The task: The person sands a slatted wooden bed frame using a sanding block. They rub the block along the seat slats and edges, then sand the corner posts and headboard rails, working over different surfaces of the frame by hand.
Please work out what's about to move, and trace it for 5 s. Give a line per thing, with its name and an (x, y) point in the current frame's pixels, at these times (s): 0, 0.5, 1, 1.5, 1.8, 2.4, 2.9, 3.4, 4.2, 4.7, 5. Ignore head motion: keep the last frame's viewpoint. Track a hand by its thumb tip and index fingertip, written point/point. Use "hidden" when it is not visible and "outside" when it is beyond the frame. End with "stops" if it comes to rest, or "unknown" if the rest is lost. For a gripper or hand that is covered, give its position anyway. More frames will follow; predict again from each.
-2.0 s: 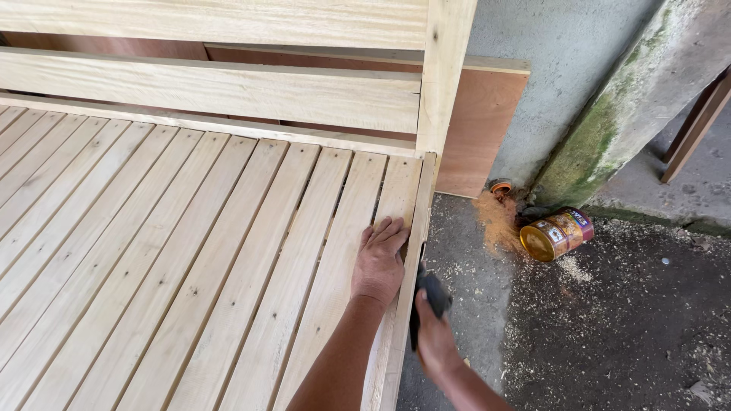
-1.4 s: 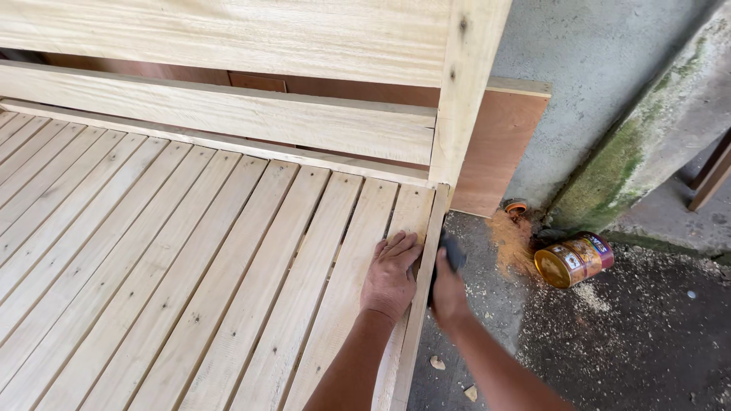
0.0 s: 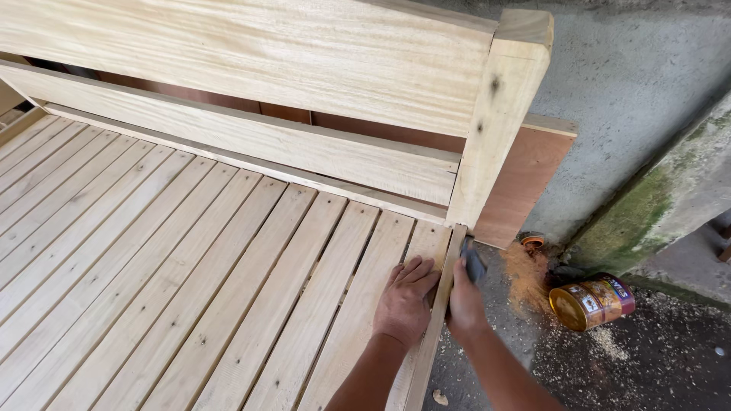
dark gray folded sandpaper: (473, 265) (474, 272) (470, 284) (465, 274) (450, 316) (459, 280) (507, 196) (491, 198) (511, 44) (501, 49) (493, 35)
left hand: (427, 288)/(438, 273) (428, 289)/(441, 271) (427, 287)/(441, 270) (430, 287)/(435, 273) (432, 281)/(435, 268) (430, 268)/(434, 256) (434, 268)/(438, 258) (434, 270)/(437, 260) (426, 247)/(422, 224) (432, 88)/(443, 46) (431, 10)/(431, 6)
right hand: (459, 264)/(440, 267) (460, 273)/(452, 268) (454, 293)/(444, 304) (446, 284)/(442, 281) (440, 292)/(453, 273) (449, 287)/(449, 278) (492, 192)/(495, 185) (472, 182)/(521, 143) (492, 60)/(492, 18) (482, 61)/(474, 39) (470, 43)/(475, 45)

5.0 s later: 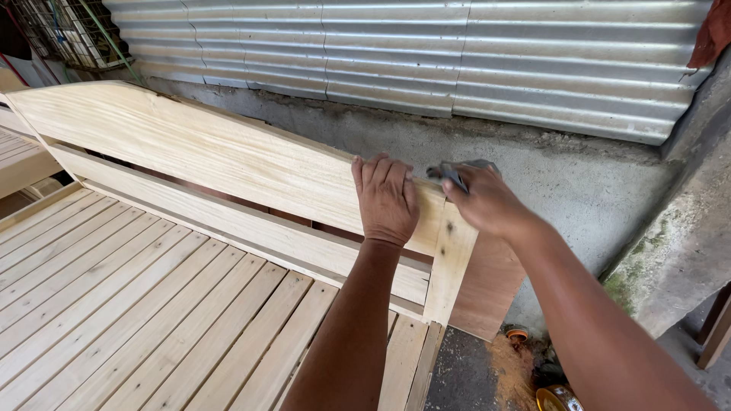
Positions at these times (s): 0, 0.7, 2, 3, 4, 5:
dark gray folded sandpaper: (459, 174) (458, 172) (463, 181) (460, 177) (489, 203) (490, 194)
left hand: (411, 162)/(411, 158) (415, 178)/(410, 166) (413, 178)/(409, 165) (418, 176)/(413, 161) (428, 172)/(424, 176) (427, 170)/(424, 176)
right hand: (441, 180)/(447, 177) (440, 199)/(445, 173) (454, 210)/(455, 185) (444, 182)/(446, 166) (482, 205)/(483, 187) (483, 205)/(477, 189)

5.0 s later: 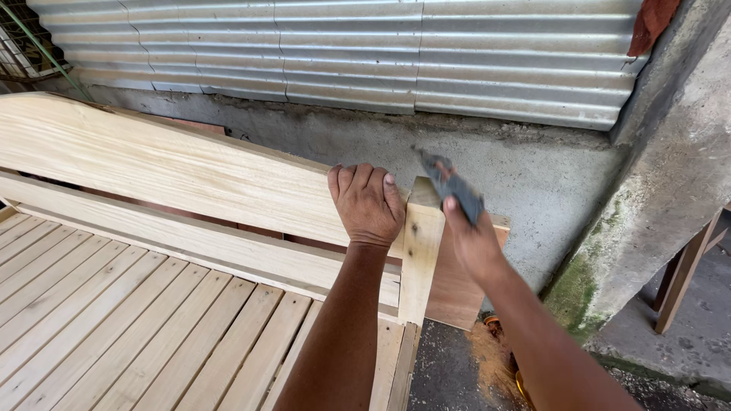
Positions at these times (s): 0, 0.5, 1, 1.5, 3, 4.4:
dark gray folded sandpaper: (455, 190) (447, 199) (456, 215) (457, 199) (454, 210) (457, 179)
right hand: (448, 202)/(442, 186) (449, 201)/(446, 188) (447, 215)/(441, 180) (447, 210)/(445, 181) (450, 207)/(447, 183) (454, 185)/(455, 175)

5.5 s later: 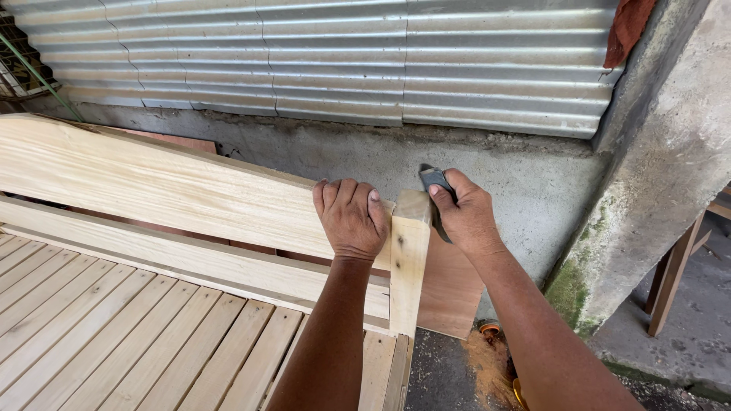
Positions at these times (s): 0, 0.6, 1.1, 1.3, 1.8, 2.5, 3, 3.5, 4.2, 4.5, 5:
dark gray folded sandpaper: (436, 192) (437, 225) (434, 244) (437, 232) (435, 238) (441, 221) (441, 217) (438, 223) (438, 222) (435, 238) (435, 243)
right hand: (432, 189)/(436, 198) (431, 195)/(432, 204) (431, 208)/(439, 220) (433, 210)/(437, 221) (432, 211)/(439, 225) (431, 202)/(430, 207) (428, 198)/(437, 209) (431, 203)/(436, 212) (431, 204)/(431, 209) (432, 208)/(438, 220) (433, 207)/(436, 220)

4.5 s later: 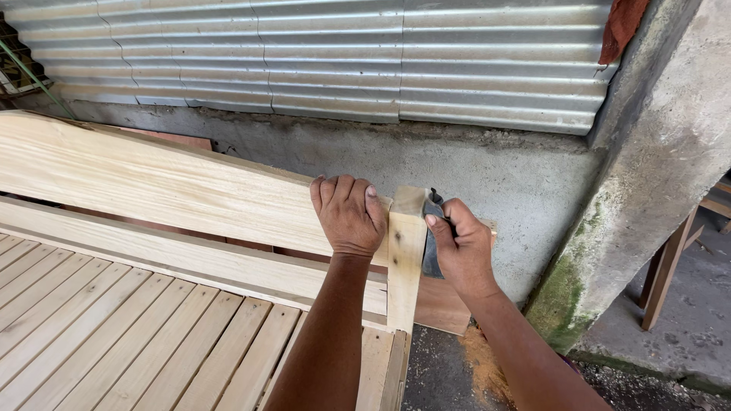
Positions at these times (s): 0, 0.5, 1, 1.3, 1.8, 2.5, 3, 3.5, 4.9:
dark gray folded sandpaper: (432, 234) (432, 239) (437, 229) (435, 247) (435, 247) (439, 213) (438, 226) stops
right hand: (429, 204)/(435, 216) (429, 203)/(433, 216) (434, 200)/(434, 211) (436, 204)/(437, 217) (433, 201)/(436, 213) (426, 189)/(430, 200) (426, 198)/(431, 207) (426, 200)/(429, 209) (431, 205)/(432, 216)

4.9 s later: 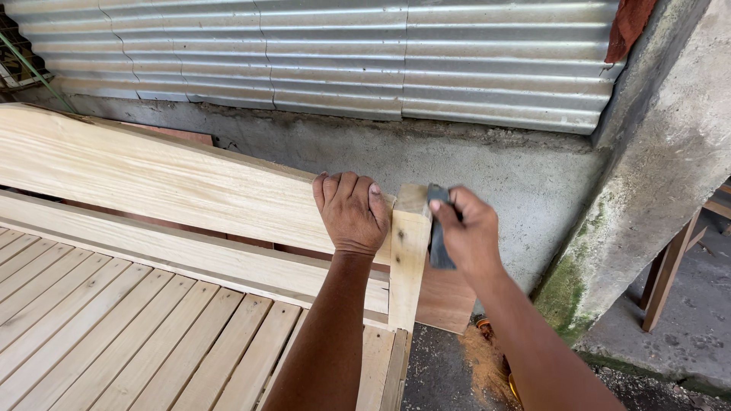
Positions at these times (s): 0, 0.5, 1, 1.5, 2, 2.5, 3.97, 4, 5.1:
dark gray folded sandpaper: (439, 227) (438, 217) (438, 223) (440, 223) (438, 233) (436, 245) (433, 196) (430, 195) (404, 186)
left hand: (375, 182)/(372, 185) (375, 183)/(372, 185) (373, 184)/(372, 188) (376, 183)/(373, 186) (376, 182)/(373, 186) (376, 181)/(373, 183) (377, 177)/(373, 181) (376, 178)/(374, 181) (375, 180)/(367, 155)
right hand: (434, 203)/(435, 215) (434, 202)/(435, 214) (436, 204)/(442, 219) (438, 197)/(442, 211) (439, 200)/(438, 212) (435, 199)/(437, 213) (393, 224)/(387, 195) (396, 223)/(390, 192) (395, 203)/(398, 179)

